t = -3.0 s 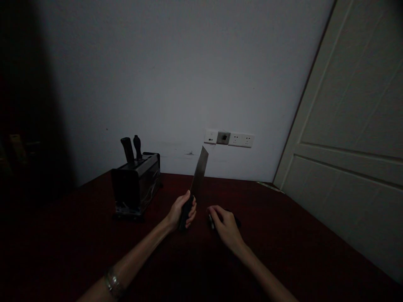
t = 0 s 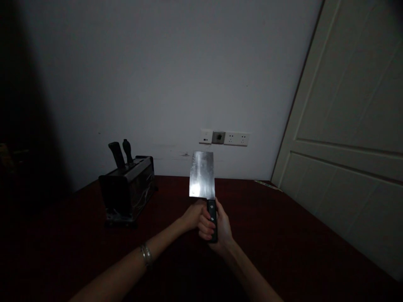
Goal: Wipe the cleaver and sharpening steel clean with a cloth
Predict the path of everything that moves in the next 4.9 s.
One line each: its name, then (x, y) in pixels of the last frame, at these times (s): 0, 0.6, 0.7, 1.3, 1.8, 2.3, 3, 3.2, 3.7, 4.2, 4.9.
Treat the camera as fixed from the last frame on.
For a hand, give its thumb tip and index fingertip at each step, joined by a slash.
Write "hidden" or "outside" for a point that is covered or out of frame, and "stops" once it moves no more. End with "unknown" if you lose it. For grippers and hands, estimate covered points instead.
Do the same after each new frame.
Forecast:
steel cleaver with black handle: (204, 186) (199, 195) (200, 198) (192, 171) (191, 169) (192, 166) (189, 199) (190, 198) (190, 197) (193, 196) (200, 199)
black cleaning cloth: hidden (195, 174) (195, 181) (197, 189) (196, 189) (199, 185) (190, 162) (190, 160) (186, 160) (188, 160) (195, 176)
right hand: (214, 197)/(210, 218) (206, 204)/(204, 224) (207, 203)/(204, 223) (205, 205)/(201, 227) (205, 206)/(200, 228) (206, 205)/(201, 229) (203, 208)/(197, 234) (203, 207)/(199, 232) (203, 207)/(200, 232) (204, 207)/(202, 232) (207, 203)/(203, 228)

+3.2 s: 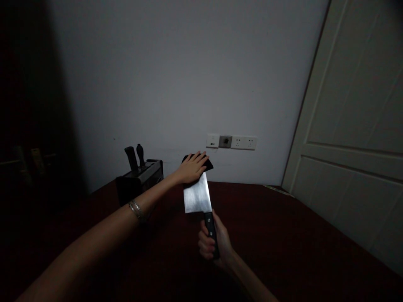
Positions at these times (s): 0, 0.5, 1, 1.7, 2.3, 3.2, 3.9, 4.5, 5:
steel cleaver with black handle: (199, 200) (199, 199) (202, 197) (209, 201) (201, 200) (207, 194) (220, 197) (212, 197) (215, 200)
black cleaning cloth: (199, 164) (195, 163) (198, 163) (205, 178) (196, 163) (196, 166) (206, 185) (204, 177) (209, 178)
left hand: (206, 168)/(209, 157) (202, 170)/(207, 157) (204, 175)/(209, 160) (207, 190)/(218, 183) (209, 170)/(208, 154) (211, 178)/(212, 161) (217, 198)/(223, 179) (218, 190)/(221, 173) (222, 192)/(227, 174)
right hand: (212, 209)/(209, 233) (212, 209)/(210, 233) (213, 209)/(212, 233) (216, 206)/(213, 229) (213, 209)/(211, 233) (219, 205)/(219, 227) (224, 204)/(222, 224) (221, 205)/(220, 226) (221, 205)/(219, 226)

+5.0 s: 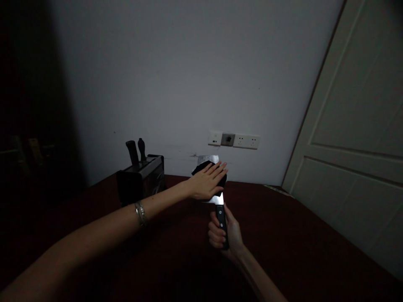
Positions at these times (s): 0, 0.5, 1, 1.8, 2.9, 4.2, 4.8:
steel cleaver with black handle: (217, 198) (207, 196) (208, 197) (208, 192) (223, 197) (206, 164) (206, 162)
black cleaning cloth: (210, 176) (207, 164) (208, 168) (199, 159) (209, 182) (215, 185) (214, 183)
left hand: (224, 191)/(229, 173) (220, 174)/(223, 157) (222, 178)/(224, 162) (210, 163)/(212, 149) (220, 201)/(228, 181) (222, 204)/(234, 183) (223, 200)/(228, 194)

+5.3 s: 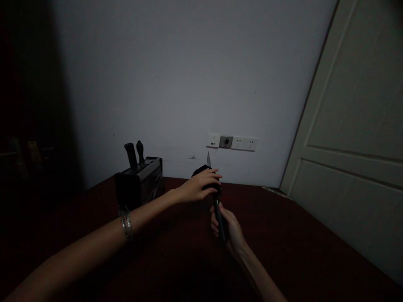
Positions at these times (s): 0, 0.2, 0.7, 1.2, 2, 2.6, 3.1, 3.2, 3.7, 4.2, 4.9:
steel cleaver with black handle: (215, 198) (216, 192) (227, 182) (229, 185) (225, 187) (221, 189) (217, 192) (216, 195) (216, 198) (210, 204) (181, 147)
black cleaning cloth: (207, 179) (206, 174) (211, 182) (212, 185) (214, 185) (190, 191) (191, 221) (193, 222) hidden hidden (189, 221)
left hand: (217, 191)/(222, 189) (212, 183)/(220, 179) (216, 193)/(228, 190) (218, 202)/(229, 195) (221, 203)/(229, 197) (195, 193)/(200, 189) (201, 232)/(209, 220) (198, 220)/(204, 211) (199, 215)/(218, 202) (206, 213)/(220, 201) (182, 125)/(182, 120)
right hand: (219, 203)/(211, 211) (215, 204)/(212, 212) (210, 208)/(217, 213) (209, 210)/(213, 216) unknown

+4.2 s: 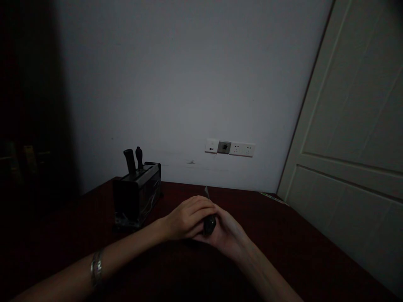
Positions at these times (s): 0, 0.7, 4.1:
steel cleaver with black handle: (209, 214) (182, 159) (144, 159)
left hand: (205, 223)/(219, 212) (183, 136)/(183, 130) (144, 146)/(147, 144)
right hand: (208, 202)/(198, 206) (208, 205)/(206, 234) unknown

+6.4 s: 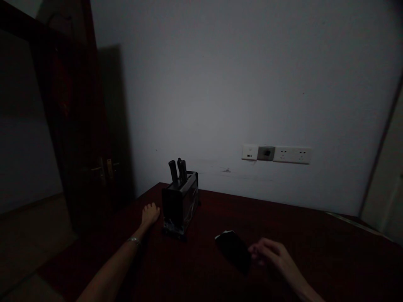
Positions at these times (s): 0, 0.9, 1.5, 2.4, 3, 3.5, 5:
sharpening steel with black handle: (179, 165) (179, 165) (179, 168) (179, 168) (180, 160) (182, 151) (243, 142)
right hand: (253, 242)/(253, 253) (176, 162)/(176, 160) (175, 161)/(178, 161) (176, 164)/(179, 164) (178, 153)/(182, 153) (180, 138)/(183, 137) (247, 116)/(249, 114)

